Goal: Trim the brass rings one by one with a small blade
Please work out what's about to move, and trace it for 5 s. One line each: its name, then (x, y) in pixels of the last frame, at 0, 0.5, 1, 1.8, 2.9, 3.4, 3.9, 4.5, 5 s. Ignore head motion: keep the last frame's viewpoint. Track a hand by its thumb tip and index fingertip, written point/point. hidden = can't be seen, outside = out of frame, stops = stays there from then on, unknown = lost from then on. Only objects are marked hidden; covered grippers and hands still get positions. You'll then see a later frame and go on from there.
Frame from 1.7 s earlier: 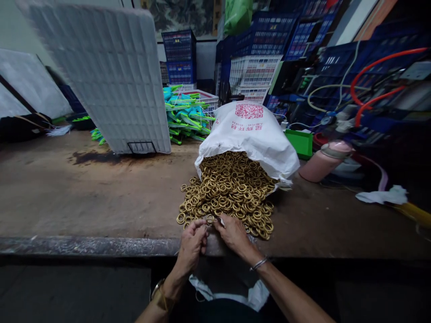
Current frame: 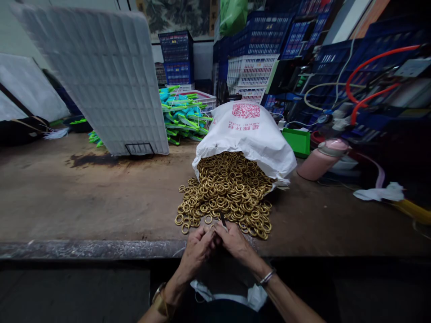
small blade with white handle: (224, 223) (218, 233) (214, 235) (217, 223) (219, 225) (220, 229) (221, 227) (212, 234) (211, 237)
left hand: (215, 228)/(213, 242) (211, 227)/(209, 237) (212, 231)/(211, 240) (199, 228)/(201, 226) (212, 234)/(213, 243) (208, 230)/(208, 244) (207, 232)/(209, 242) (205, 230)/(204, 241) (205, 232)/(202, 242)
right hand: (215, 224)/(217, 236) (219, 235)/(211, 232) (222, 238)/(214, 230) (220, 228)/(218, 224) (212, 226)/(213, 236) (210, 228)/(213, 236) (212, 225)/(213, 235) (219, 242)/(210, 238) (219, 245)/(211, 241)

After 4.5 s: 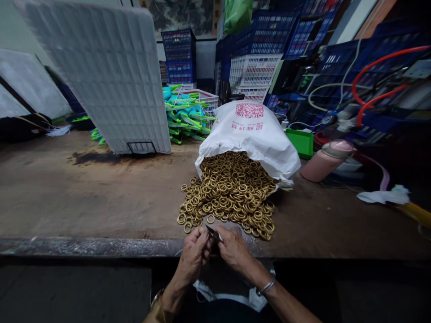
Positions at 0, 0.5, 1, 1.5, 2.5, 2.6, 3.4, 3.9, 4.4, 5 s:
small blade with white handle: (215, 233) (213, 236) (212, 217) (209, 218) (230, 227) (230, 226) (234, 236) (226, 235) (216, 219) (233, 221)
brass ring: hidden hidden hidden hidden (217, 244) (218, 243) (224, 235) (226, 243) hidden hidden
handful of brass rings: hidden hidden (197, 257) (193, 256) hidden hidden hidden hidden (212, 264) hidden
left hand: (208, 230)/(207, 241) (208, 232)/(205, 242) (200, 236)/(202, 245) (196, 236)/(198, 244) (217, 246)/(221, 242) (219, 245)/(223, 246) (224, 234)/(222, 244) (229, 244)/(226, 256) (215, 241)/(219, 242) (218, 224)/(216, 222)
right hand: (222, 242)/(212, 237) (222, 245)/(214, 241) (217, 223)/(215, 218) (212, 223)/(212, 217) (215, 232)/(218, 239) (217, 231)/(218, 240) (231, 236)/(229, 242) (239, 245)/(230, 240) (227, 224)/(221, 216) (225, 219)/(226, 225)

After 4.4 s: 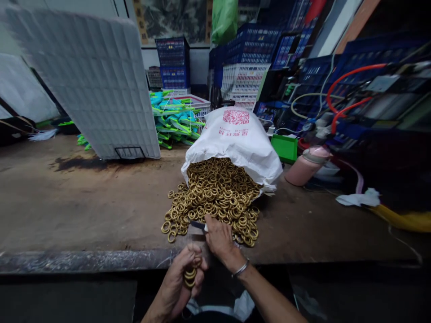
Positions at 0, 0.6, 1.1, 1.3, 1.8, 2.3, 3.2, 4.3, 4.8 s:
small blade with white handle: (201, 226) (216, 228) (216, 229) (217, 228) (215, 231) (208, 244) (193, 217) (216, 221) (213, 237)
brass ring: hidden (206, 230) (203, 239) (204, 239) (203, 241) (199, 242) hidden hidden hidden
brass ring: hidden hidden hidden hidden hidden hidden hidden (199, 231) (203, 242)
handful of brass rings: (191, 275) hidden hidden hidden hidden hidden (179, 260) hidden hidden
left hand: (195, 250)/(200, 251) (200, 232)/(199, 229) (204, 236)/(202, 243) (206, 239)/(205, 246) (202, 240)/(201, 249) (199, 237)/(198, 248) (183, 240)/(188, 240) (199, 229)/(200, 235) (206, 245)/(207, 252)
right hand: (212, 231)/(206, 223) (208, 226)/(209, 233) (205, 235)/(209, 244) (207, 233)/(209, 241) (205, 235)/(207, 241) (214, 253)/(203, 246) (203, 221)/(199, 212) (202, 225)/(204, 229) (203, 235)/(207, 245)

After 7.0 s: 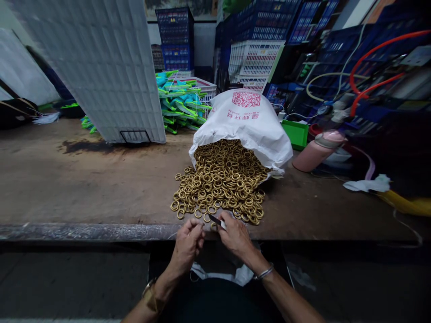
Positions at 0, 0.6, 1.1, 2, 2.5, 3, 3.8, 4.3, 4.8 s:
small blade with white handle: (218, 222) (212, 224) (228, 218) (227, 218) (224, 228) (228, 221) (214, 232) (214, 220) (205, 215)
brass ring: hidden hidden (217, 231) (215, 228) (213, 228) (215, 228) (208, 234) (219, 260) hidden
left hand: (204, 223)/(202, 227) (203, 225)/(202, 223) (216, 234)/(222, 227) (215, 229)/(215, 236) (215, 227)/(213, 234) (214, 227)/(212, 232) (213, 228)/(210, 233) (222, 262)/(218, 266) (219, 247)/(217, 253)
right hand: (222, 226)/(217, 221) (219, 228)/(215, 222) (216, 226)/(216, 228) (217, 220)/(219, 233) (214, 223)/(218, 233) (218, 222)/(214, 226) (225, 237)/(217, 231) (224, 227)/(217, 221) (210, 220)/(210, 213)

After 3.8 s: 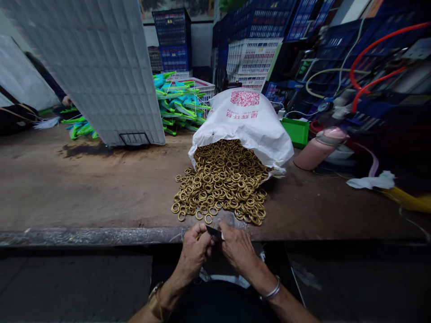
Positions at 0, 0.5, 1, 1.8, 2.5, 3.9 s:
small blade with white handle: (215, 233) (216, 221) (206, 217) (228, 219) (223, 217) (218, 230)
brass ring: (209, 236) (222, 263) hidden hidden hidden hidden
left hand: (214, 230)/(212, 236) (225, 265)/(220, 268) (221, 249)/(220, 255) (215, 228)/(217, 236) (216, 226)/(216, 236) (213, 232)/(212, 241)
right hand: (227, 239)/(219, 233) (226, 228)/(219, 222) (211, 222)/(211, 214) (216, 222)/(219, 226) (214, 221)/(217, 227) (223, 236)/(215, 233)

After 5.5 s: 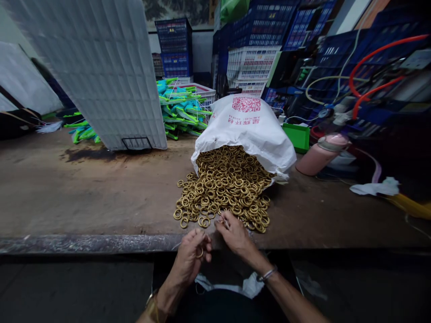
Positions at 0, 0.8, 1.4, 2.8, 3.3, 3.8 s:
small blade with white handle: (223, 219) (230, 225) (227, 225) (228, 224) (214, 236) (213, 234)
brass ring: hidden (215, 235) (213, 234) (213, 233) (208, 236) (206, 239)
left hand: (206, 231)/(207, 238) (214, 231)/(214, 227) (213, 232)/(212, 231) (213, 233)/(212, 241) (211, 234)/(208, 239) (211, 243)/(208, 251)
right hand: (218, 222)/(220, 224) (217, 231)/(215, 230) (214, 231)/(214, 229) (215, 227)/(216, 241) (225, 248)/(213, 239) (227, 242)/(218, 234)

